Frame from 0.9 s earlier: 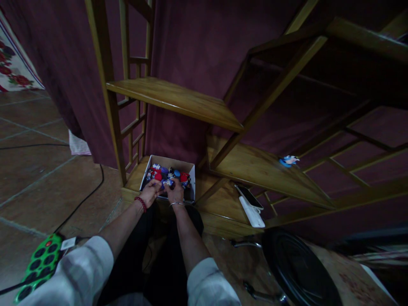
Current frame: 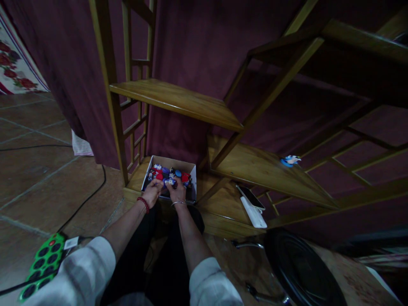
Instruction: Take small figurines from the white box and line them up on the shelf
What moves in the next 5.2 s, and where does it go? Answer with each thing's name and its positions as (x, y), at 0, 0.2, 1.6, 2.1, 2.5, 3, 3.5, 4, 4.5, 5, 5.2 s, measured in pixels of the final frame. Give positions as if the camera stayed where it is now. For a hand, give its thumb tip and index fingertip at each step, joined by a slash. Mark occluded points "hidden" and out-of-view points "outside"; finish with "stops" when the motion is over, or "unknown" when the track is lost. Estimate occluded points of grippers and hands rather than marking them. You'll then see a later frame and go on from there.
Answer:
purple and white duck figurine: (171, 182) (170, 182) (172, 182) (173, 183) (173, 183) (172, 183) (172, 183) (170, 182) (172, 185) (180, 187) (181, 189)
left hand: (165, 183)/(161, 185) (165, 184)/(160, 186) (165, 182)/(162, 181) (165, 183)/(165, 183) (166, 183)/(164, 183) (166, 183)/(163, 184) (166, 183)/(163, 184) (165, 183)/(163, 184) (167, 184)/(164, 184) (174, 190)/(171, 189) (178, 193)/(176, 188)
right hand: (168, 183)/(171, 179) (168, 183)/(170, 179) (170, 184)/(172, 179) (171, 184)/(173, 179) (171, 185)/(173, 180) (171, 186)/(172, 181) (171, 185)/(171, 181) (168, 186)/(171, 179) (171, 187)/(174, 180) (179, 190)/(181, 183) (182, 191)/(184, 182)

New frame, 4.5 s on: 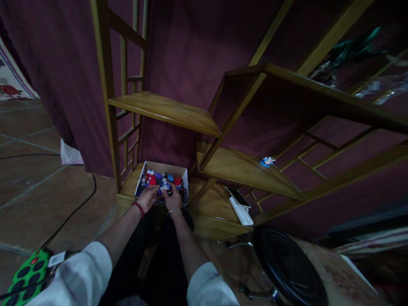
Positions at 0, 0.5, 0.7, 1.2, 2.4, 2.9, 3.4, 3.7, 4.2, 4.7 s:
purple and white duck figurine: (165, 188) (172, 189) (174, 190) (190, 193) (241, 180) (244, 169) (238, 164) (237, 161) (231, 153) (226, 149)
left hand: (160, 188)/(157, 187) (167, 193)/(164, 191) (171, 195)/(169, 190) (188, 196)/(187, 192) (240, 183)/(239, 178) (242, 174)/(242, 167) (233, 171)/(237, 166) (229, 168)/(237, 164) (233, 169)/(238, 161) (230, 167)/(229, 157)
right hand: (164, 190)/(167, 183) (172, 192)/(173, 185) (174, 192)/(176, 184) (191, 196)/(192, 188) (235, 187)/(241, 174) (238, 176)/(242, 165) (233, 170)/(238, 161) (231, 167)/(235, 158) (227, 158)/(231, 151) (223, 154)/(225, 148)

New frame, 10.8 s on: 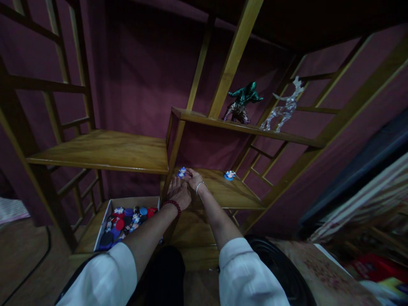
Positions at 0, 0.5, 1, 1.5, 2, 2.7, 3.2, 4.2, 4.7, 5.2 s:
left hand: (188, 191)/(185, 183) (187, 192)/(184, 183) (186, 200)/(189, 190) (177, 233)/(187, 213) (154, 247)/(160, 232) (123, 248)/(128, 239) (120, 248)/(123, 237) (123, 243)/(127, 234) (123, 243)/(127, 234) (118, 241)/(120, 233)
right hand: (181, 178)/(182, 170) (182, 179)/(183, 171) (189, 181)/(190, 178) (184, 203)/(182, 198) (147, 233)/(142, 230) (136, 234)/(133, 231) (136, 228)/(132, 225) (135, 221)/(134, 217) stops

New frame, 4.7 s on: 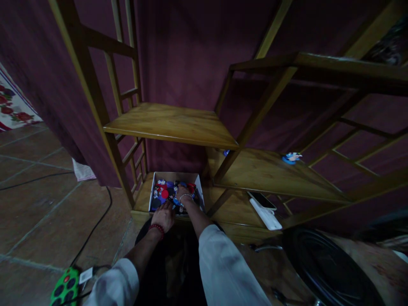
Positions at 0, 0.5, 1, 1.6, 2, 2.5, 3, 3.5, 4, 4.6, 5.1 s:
small black and white figurine: hidden hidden hidden hidden hidden hidden hidden (176, 196) (178, 196) (176, 200) (171, 205)
left hand: (173, 212)/(174, 205) (168, 209)/(168, 203) (164, 207)/(165, 201) (165, 203)/(161, 195) (165, 202)/(161, 197) (167, 203)/(162, 198) (162, 202)/(163, 197) (163, 204)/(162, 199) (167, 204)/(163, 199) (166, 204)/(166, 200) (167, 204)/(168, 201)
right hand: (177, 194)/(178, 188) (177, 193)/(176, 188) (177, 194)/(175, 189) (177, 195)/(175, 187) (176, 195)/(175, 187) (176, 195)/(175, 187) (177, 196)/(176, 189) (179, 198)/(177, 191) (180, 197)/(177, 191) (179, 201)/(175, 196) (174, 205)/(170, 200)

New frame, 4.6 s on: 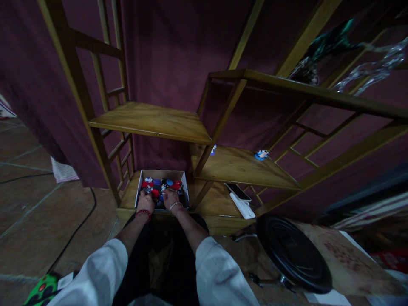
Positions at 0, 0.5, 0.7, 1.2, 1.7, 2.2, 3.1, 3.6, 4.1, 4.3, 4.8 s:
small black and white figurine: (162, 196) (158, 200) (157, 200) (157, 199) (154, 199) (145, 198) (143, 196) stops
left hand: (152, 199)/(153, 196) (153, 199)/(155, 196) (154, 199)/(155, 190) (154, 200)/(157, 191) (152, 201)/(153, 195) (144, 200)/(144, 195) (143, 198)/(141, 195) unknown
right hand: (165, 195)/(162, 192) (160, 200)/(156, 195) (160, 201)/(156, 194) (160, 201)/(158, 195) (157, 203)/(156, 197) (162, 203)/(158, 199) (160, 205)/(158, 201) stops

